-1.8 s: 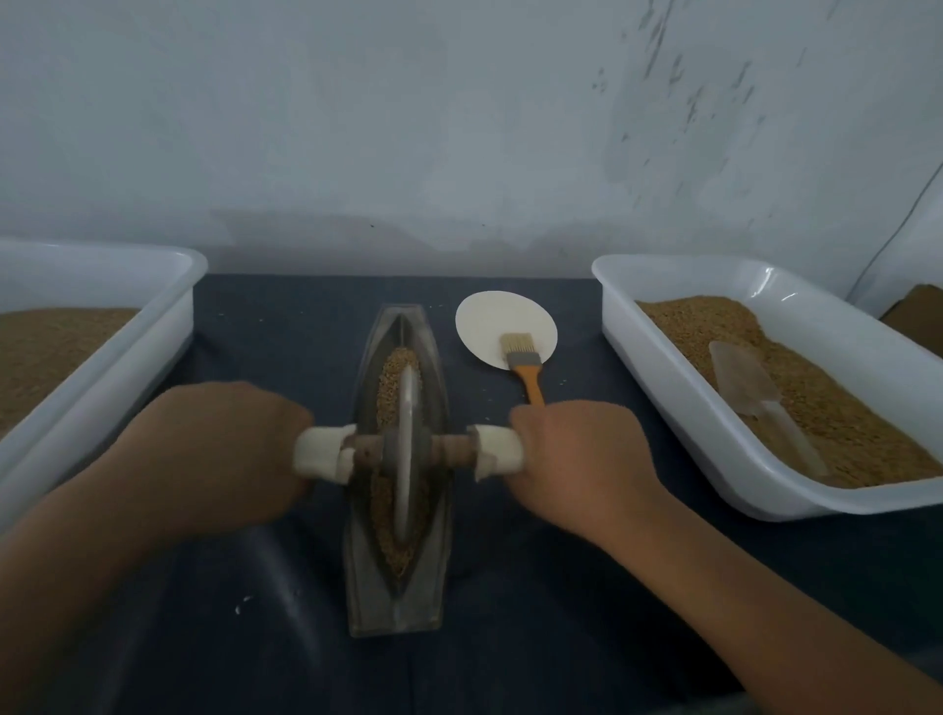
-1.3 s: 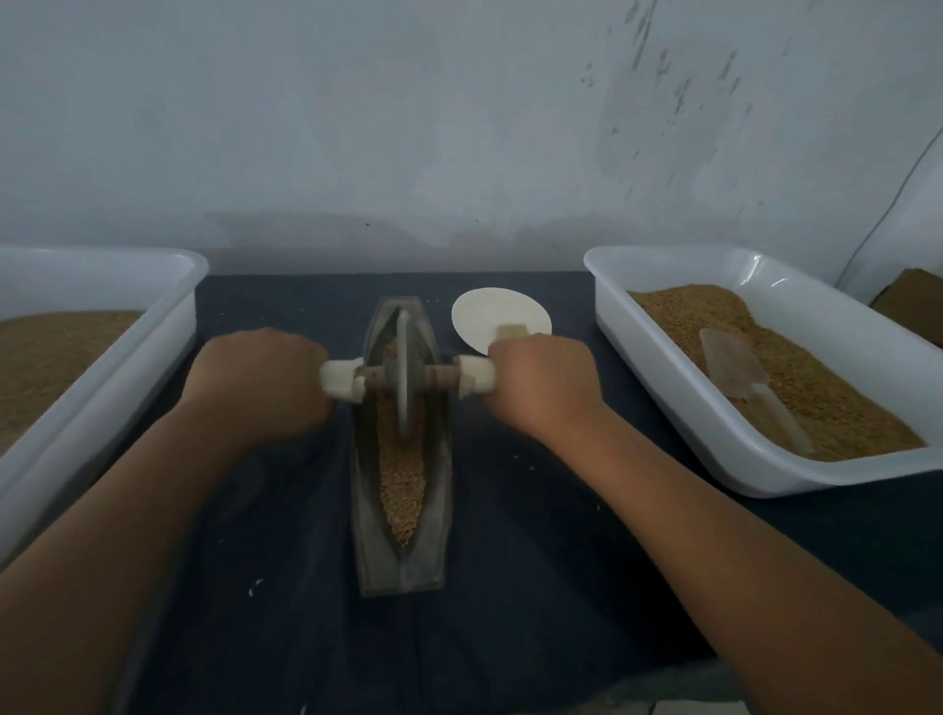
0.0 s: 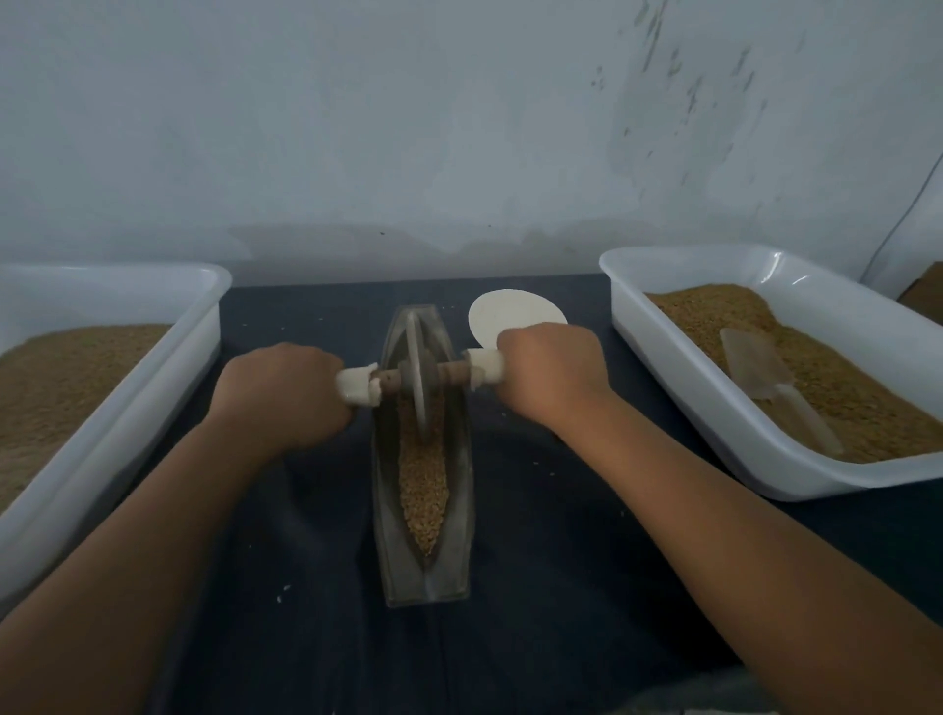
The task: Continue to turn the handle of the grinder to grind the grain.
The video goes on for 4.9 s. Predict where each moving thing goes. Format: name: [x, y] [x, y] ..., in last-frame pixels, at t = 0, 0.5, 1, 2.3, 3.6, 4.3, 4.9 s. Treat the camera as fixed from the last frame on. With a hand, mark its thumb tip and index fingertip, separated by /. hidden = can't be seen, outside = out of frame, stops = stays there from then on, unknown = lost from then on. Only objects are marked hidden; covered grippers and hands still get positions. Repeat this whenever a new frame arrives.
metal grinding wheel with white-wrapped handles: [420, 377] [424, 392] [429, 405] [426, 371] [418, 374] [423, 395] [435, 447]
left hand: [349, 399]/[327, 402] [347, 408]/[322, 409] [352, 415]/[323, 412] [354, 379]/[336, 374] [350, 397]/[328, 398] [351, 410]/[327, 410] [344, 453]/[313, 446]
right hand: [509, 374]/[522, 373] [503, 390]/[520, 386] [509, 415]/[531, 413] [504, 378]/[515, 376] [507, 372]/[513, 369] [507, 393]/[521, 391] [529, 479]/[543, 462]

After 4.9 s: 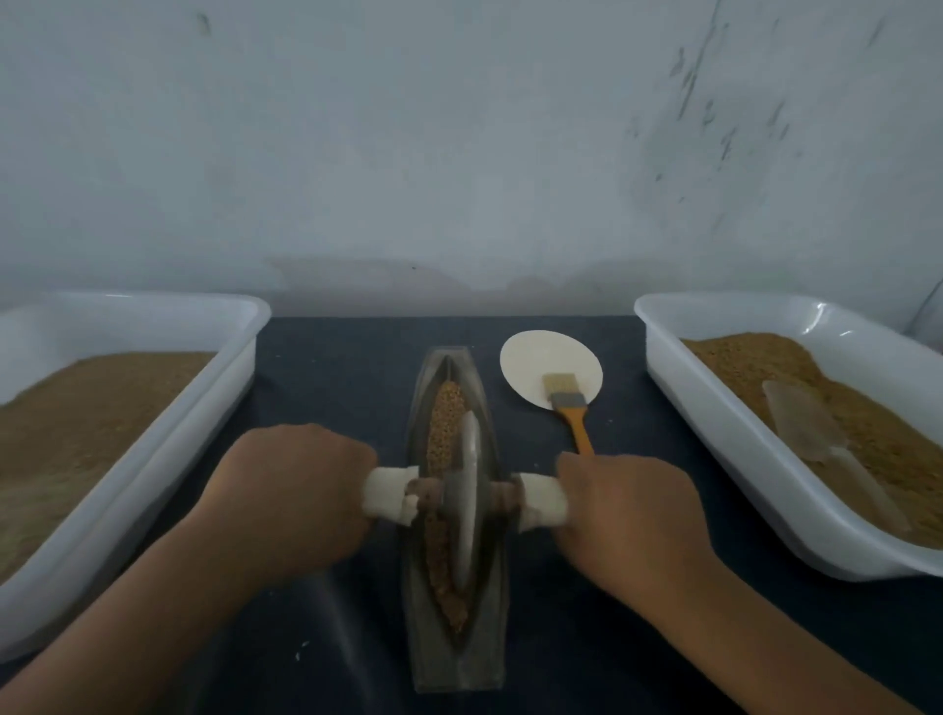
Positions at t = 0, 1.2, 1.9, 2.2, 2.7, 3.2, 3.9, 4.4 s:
metal grinding wheel with white-wrapped handles: [466, 497] [459, 432] [449, 432] [461, 460] [459, 495] [452, 423] [453, 450] [460, 400]
left hand: [372, 498]/[341, 490] [379, 445]/[361, 442] [374, 451]/[353, 451] [370, 467]/[345, 462] [353, 510]/[327, 505] [370, 439]/[350, 438] [362, 471]/[340, 467] [382, 413]/[359, 408]
right hand: [563, 536]/[579, 521] [531, 440]/[547, 442] [543, 435]/[554, 434] [540, 471]/[561, 466] [552, 510]/[582, 506] [536, 426]/[556, 430] [540, 451]/[566, 452] [522, 403]/[549, 412]

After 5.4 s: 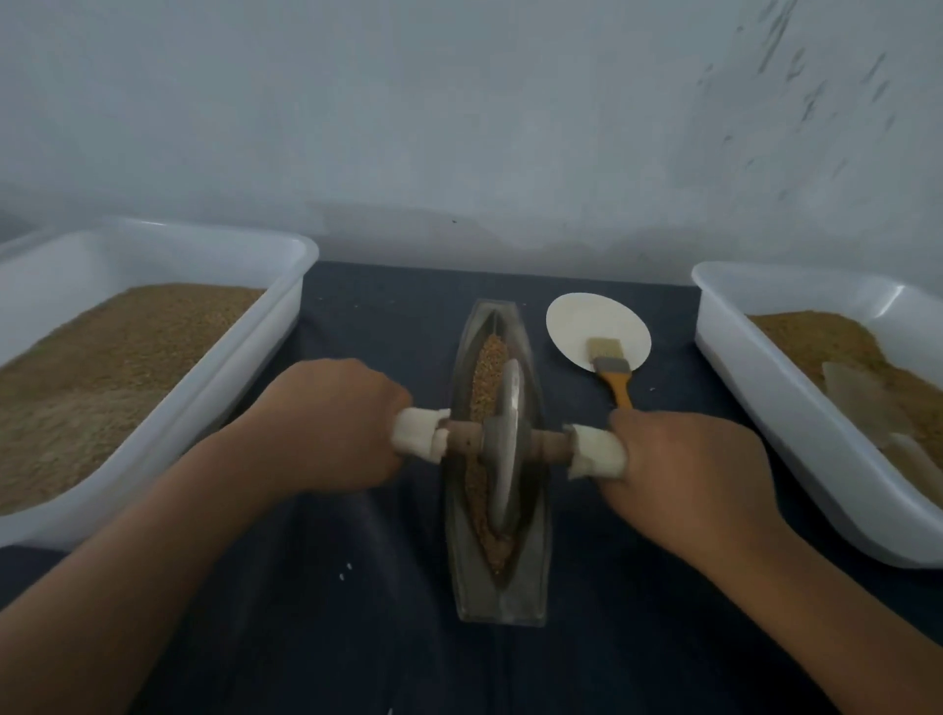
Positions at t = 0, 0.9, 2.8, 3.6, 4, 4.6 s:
metal grinding wheel with white-wrapped handles: [507, 444] [500, 375] [491, 410] [488, 356] [492, 432] [499, 426]
left hand: [396, 444]/[374, 437] [413, 376]/[397, 374] [401, 402]/[378, 399] [415, 372]/[393, 373] [402, 433]/[371, 426] [397, 426]/[372, 420]
right hand: [599, 472]/[626, 469] [580, 389]/[599, 386] [587, 428]/[608, 423] [596, 363]/[594, 360] [594, 463]/[613, 455] [586, 448]/[612, 448]

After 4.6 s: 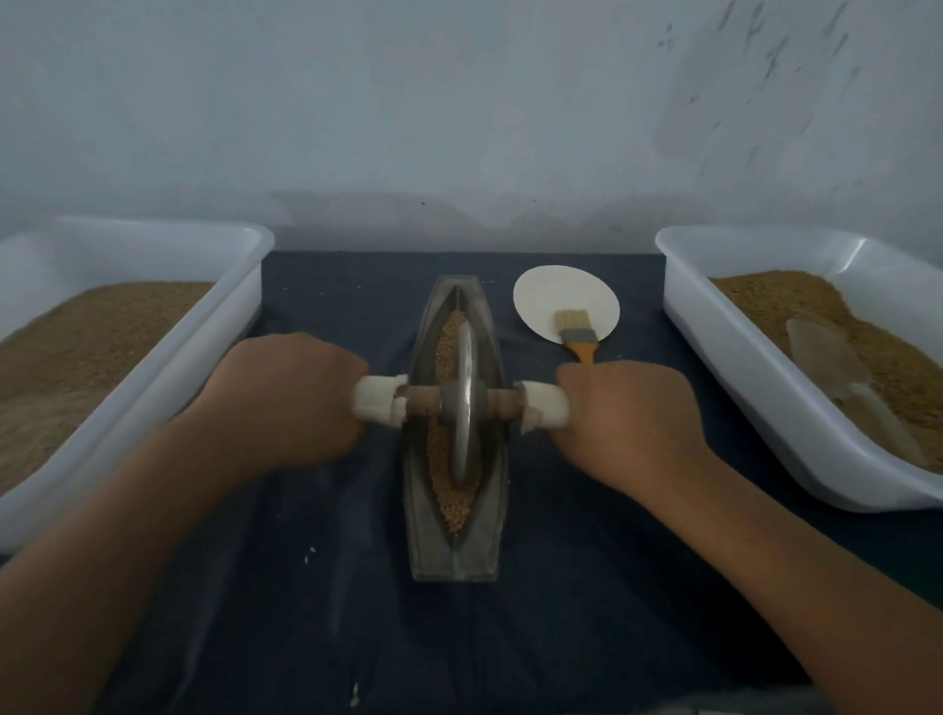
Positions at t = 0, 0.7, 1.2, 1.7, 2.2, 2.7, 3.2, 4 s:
metal grinding wheel with white-wrapped handles: [464, 402] [458, 406] [459, 369] [464, 326] [454, 343] [467, 406] [463, 403] [459, 379]
left hand: [361, 410]/[336, 405] [358, 426]/[336, 419] [364, 399]/[348, 397] [387, 342]/[369, 340] [376, 358]/[356, 358] [355, 423]/[335, 418] [357, 429]/[341, 421] [365, 405]/[345, 400]
right hand: [552, 419]/[577, 417] [560, 422]/[580, 416] [552, 372]/[572, 376] [548, 336]/[560, 341] [551, 349]/[559, 351] [558, 426]/[584, 422] [554, 426]/[581, 420] [548, 386]/[575, 388]

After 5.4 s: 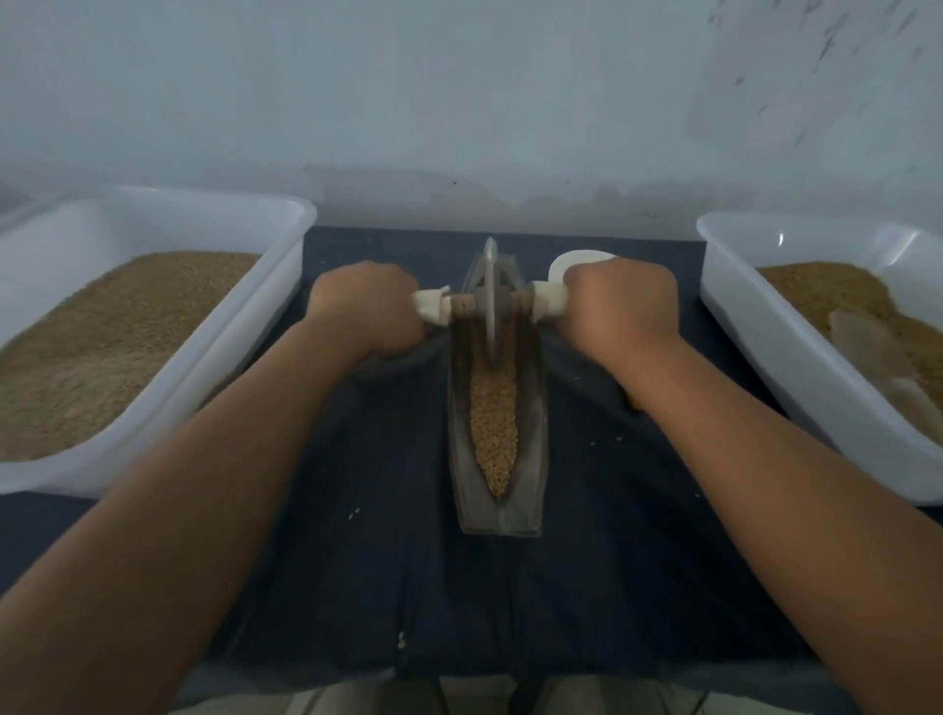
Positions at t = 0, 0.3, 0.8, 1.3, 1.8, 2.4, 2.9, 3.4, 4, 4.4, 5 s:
metal grinding wheel with white-wrapped handles: [491, 304] [505, 380] [504, 312] [502, 305] [504, 346] [507, 347] [504, 387] [502, 371] [498, 367] [498, 307] [497, 301]
left hand: [424, 322]/[400, 320] [395, 394]/[383, 386] [427, 325]/[409, 321] [436, 319]/[411, 318] [416, 364]/[401, 358] [417, 360]/[402, 351] [412, 392]/[385, 385] [410, 386]/[392, 380] [413, 386]/[396, 377] [436, 323]/[412, 320] [433, 320]/[409, 316]
right hand: [572, 312]/[586, 314] [592, 396]/[617, 398] [571, 322]/[592, 332] [574, 317]/[588, 319] [582, 363]/[603, 360] [583, 363]/[605, 364] [594, 416]/[620, 408] [585, 391]/[608, 388] [583, 383]/[603, 378] [576, 313]/[585, 320] [574, 307]/[584, 313]

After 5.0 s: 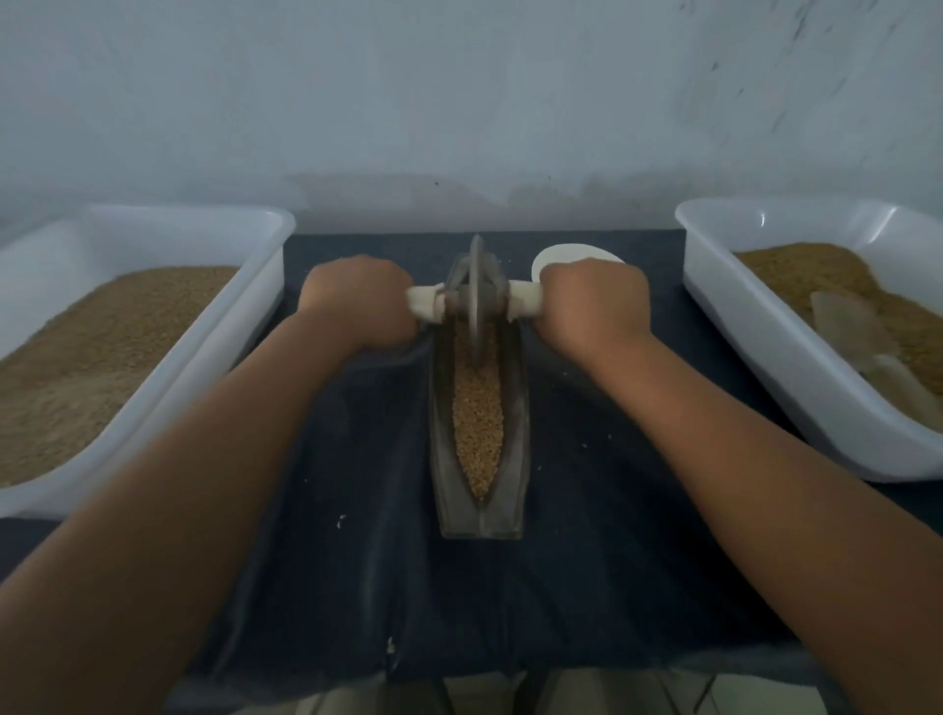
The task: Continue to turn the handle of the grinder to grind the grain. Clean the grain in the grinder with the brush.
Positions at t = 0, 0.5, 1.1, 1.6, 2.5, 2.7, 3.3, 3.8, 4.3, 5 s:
metal grinding wheel with white-wrapped handles: [476, 301] [481, 349] [477, 361] [459, 349] [454, 351] [459, 352] [422, 292] [430, 300] [427, 296] [437, 301]
orange-handled brush: [580, 305] [580, 305] [599, 331] [607, 343] [503, 295] [520, 286] [580, 295] [528, 351] [516, 385] [617, 384]
left hand: [414, 322]/[389, 320] [402, 365]/[381, 363] [401, 376]/[379, 379] [396, 377]/[372, 393] [400, 373]/[386, 385] [409, 371]/[387, 388] [405, 351]/[388, 357] [400, 351]/[381, 363] [394, 349]/[372, 369] [400, 354]/[381, 373]
right hand: [554, 302]/[563, 308] [558, 354]/[574, 356] [529, 388]/[518, 311] [597, 363]/[609, 357] [498, 306]/[515, 303] [525, 295]/[531, 295] [605, 233]/[609, 286] [541, 293]/[559, 334] [520, 323]/[540, 364] [657, 346]/[632, 366]

